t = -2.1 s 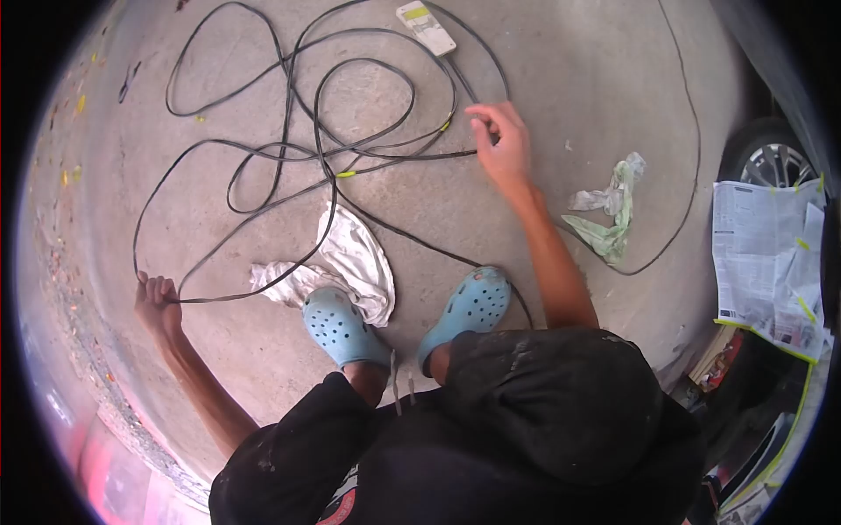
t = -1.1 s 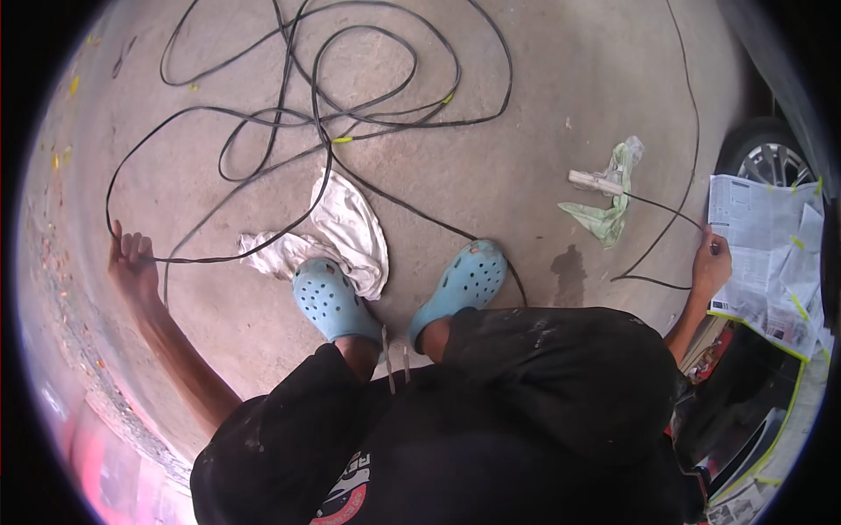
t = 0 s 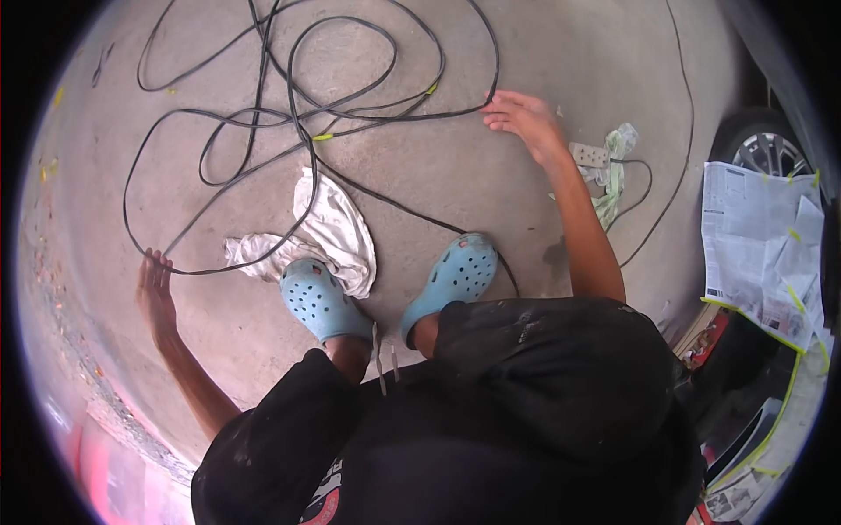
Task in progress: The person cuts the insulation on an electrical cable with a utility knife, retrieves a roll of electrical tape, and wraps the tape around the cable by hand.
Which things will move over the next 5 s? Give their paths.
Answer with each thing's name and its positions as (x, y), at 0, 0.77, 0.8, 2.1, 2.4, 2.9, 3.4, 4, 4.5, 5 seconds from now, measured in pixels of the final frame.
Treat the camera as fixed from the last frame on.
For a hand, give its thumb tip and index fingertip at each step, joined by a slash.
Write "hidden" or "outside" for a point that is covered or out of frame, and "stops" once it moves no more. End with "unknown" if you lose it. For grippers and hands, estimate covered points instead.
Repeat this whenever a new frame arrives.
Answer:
long black electrical cable: (305, 136) (303, 134) (303, 134) (301, 145) (293, 147) (243, 186) (249, 173) (244, 205) (248, 250) (263, 240)
left hand: (146, 263)/(151, 251) (157, 256)/(159, 248) (157, 256)/(160, 248) (166, 239)/(173, 220) (166, 232)/(171, 206) (224, 185)/(225, 181) (203, 167)/(218, 168) (214, 207)/(236, 203) (216, 258)/(243, 247) (207, 213)/(230, 219)
right hand: (495, 99)/(489, 97) (493, 101)/(485, 97) (493, 100)/(485, 97) (486, 98)/(486, 99) (505, 78)/(502, 88) (263, 218)/(274, 206) (278, 202)/(291, 185) (281, 212)/(281, 204) (289, 254)/(282, 263) (308, 257)/(319, 251)

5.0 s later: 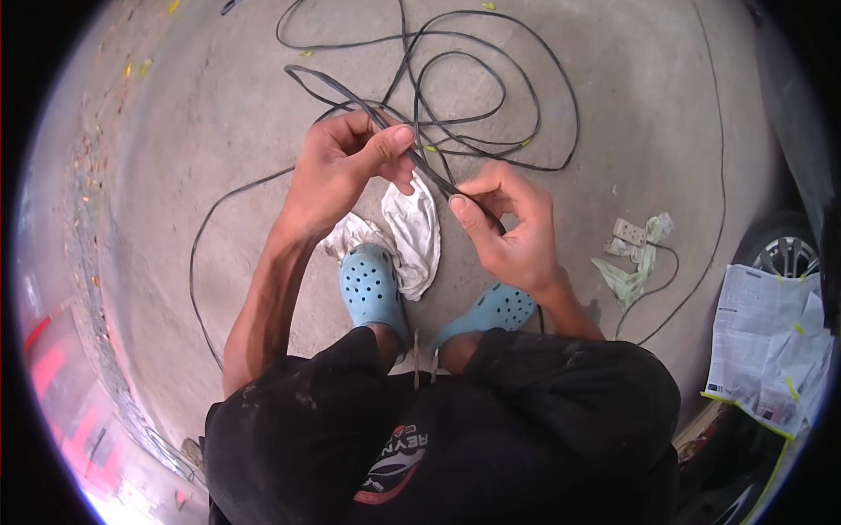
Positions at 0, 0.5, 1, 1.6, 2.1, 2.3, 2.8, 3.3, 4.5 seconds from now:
long black electrical cable: (431, 172) (449, 177) (465, 191) (472, 167) (453, 186) (452, 200) (433, 172) (442, 135) (446, 126)
left hand: (408, 129)/(403, 149) (438, 151)/(429, 173) (448, 169)/(452, 179) (462, 151)/(456, 159) (448, 179)/(446, 181) (445, 189)/(444, 193) (429, 157)/(430, 169) (268, 133)/(282, 137) (260, 146)/(272, 141)
right hand: (457, 199)/(467, 198) (467, 189)/(476, 191) (490, 188)/(478, 211) (488, 185)/(493, 185) (468, 192)/(464, 216) (463, 200)/(461, 220) (564, 174)/(564, 164) (565, 182)/(565, 176) (553, 202)/(558, 200)

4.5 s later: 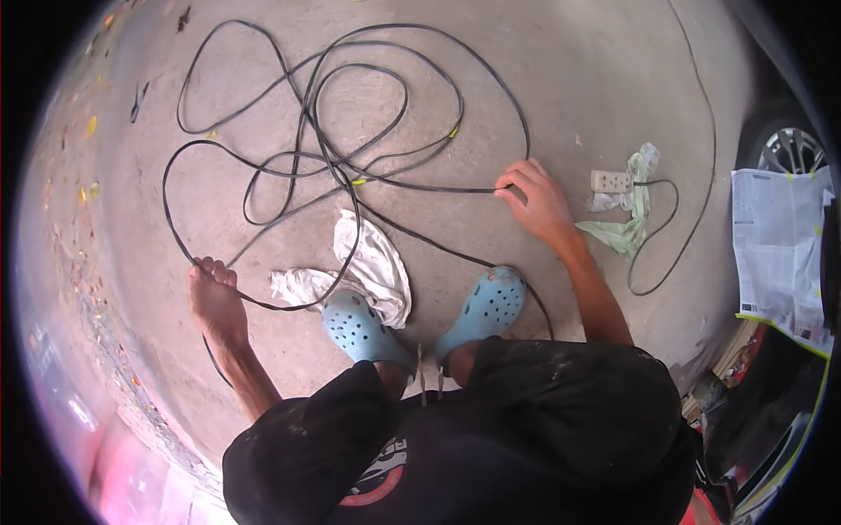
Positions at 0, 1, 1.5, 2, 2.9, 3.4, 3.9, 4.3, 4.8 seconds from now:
long black electrical cable: (342, 173) (340, 192) (332, 186) (342, 188) (383, 237) (376, 278) (371, 262) (375, 259) (364, 253)
left hand: (193, 273)/(201, 261) (308, 193)/(331, 185) (304, 186)/(324, 179) (317, 192)/(336, 187) (358, 214)/(364, 229) (341, 264)/(368, 264) (349, 245)/(368, 252) (373, 260)/(373, 257) (374, 261)/(376, 255)
right hand: (500, 194)/(506, 188) (440, 221)/(444, 209) (447, 222)/(466, 268) (455, 212)/(476, 258) (405, 252)/(409, 245) (407, 275)/(402, 292) (392, 272)/(385, 282) (393, 275)/(392, 262) (395, 269)/(391, 264)

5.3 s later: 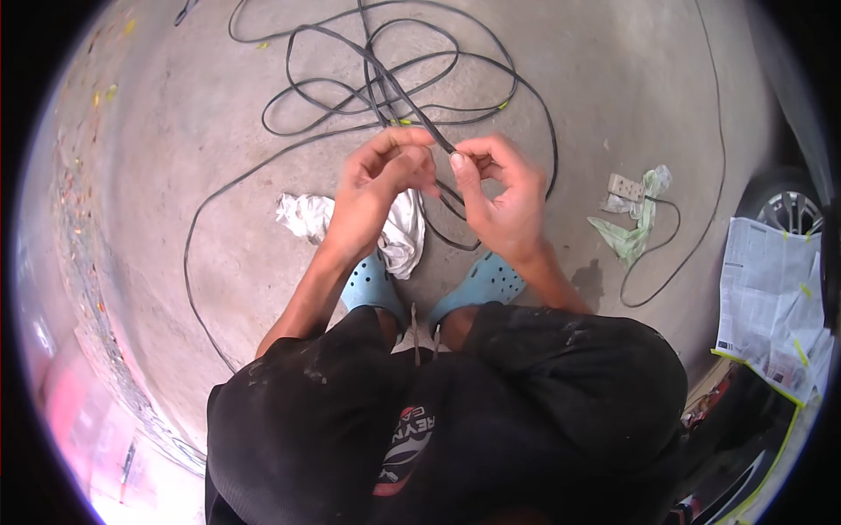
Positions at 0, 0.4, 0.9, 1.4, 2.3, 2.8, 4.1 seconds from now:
long black electrical cable: (442, 142) (428, 151) (425, 165) (400, 411) hidden hidden outside
left hand: (414, 146)/(427, 145) (423, 137)/(420, 145) (418, 147)/(416, 157) (376, 387)/(360, 415) unknown
right hand: (456, 157)/(462, 157) (436, 171)/(444, 170) (436, 165)/(433, 184) (452, 433)/(472, 411) unknown

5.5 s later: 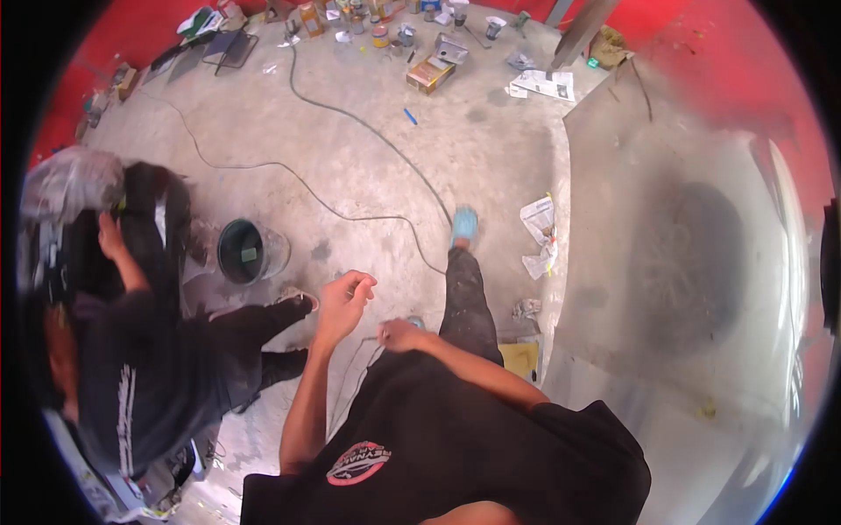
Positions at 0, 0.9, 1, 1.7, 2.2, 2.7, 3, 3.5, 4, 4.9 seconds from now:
long black electrical cable: (372, 340) (395, 231) (394, 227) (415, 276) (371, 318) outside outside outside outside outside
blue utility knife: (410, 115) (412, 102) (413, 104) (371, 191) (478, 411) (516, 416) outside outside outside outside
left hand: (367, 283)/(373, 284) (414, 115)/(407, 115) (414, 120)/(410, 120) (380, 219)/(383, 223) (486, 403)/(489, 393) (522, 408)/(525, 398) outside outside outside outside
right hand: (381, 340)/(382, 338) (390, 225)/(393, 237) (389, 221)/(392, 233) (427, 284)/(430, 282) (375, 309)/(380, 305) outside outside outside outside outside

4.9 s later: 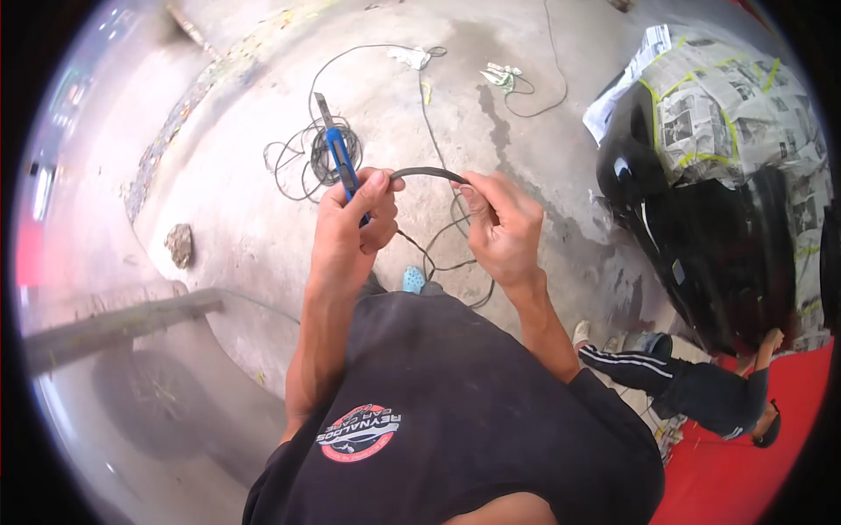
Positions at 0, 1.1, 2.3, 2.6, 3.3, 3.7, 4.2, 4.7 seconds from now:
long black electrical cable: (427, 171) outside outside outside (499, 6) (497, 16) (494, 16) (490, 21)
blue utility knife: (340, 157) outside hidden hidden hidden hidden hidden (434, 25)
left hand: (377, 171)/(395, 186) outside outside (445, 6)/outside (445, 10)/outside (437, 15)/(464, 2) (438, 27)/(470, 12) (461, 25)/(465, 32)
right hand: (465, 186)/(466, 182) outside (488, 1)/outside (488, 8)/(521, 1) (484, 13)/(518, 7) (487, 26)/(519, 14) (504, 20)/(517, 24) (504, 2)/(517, 4)

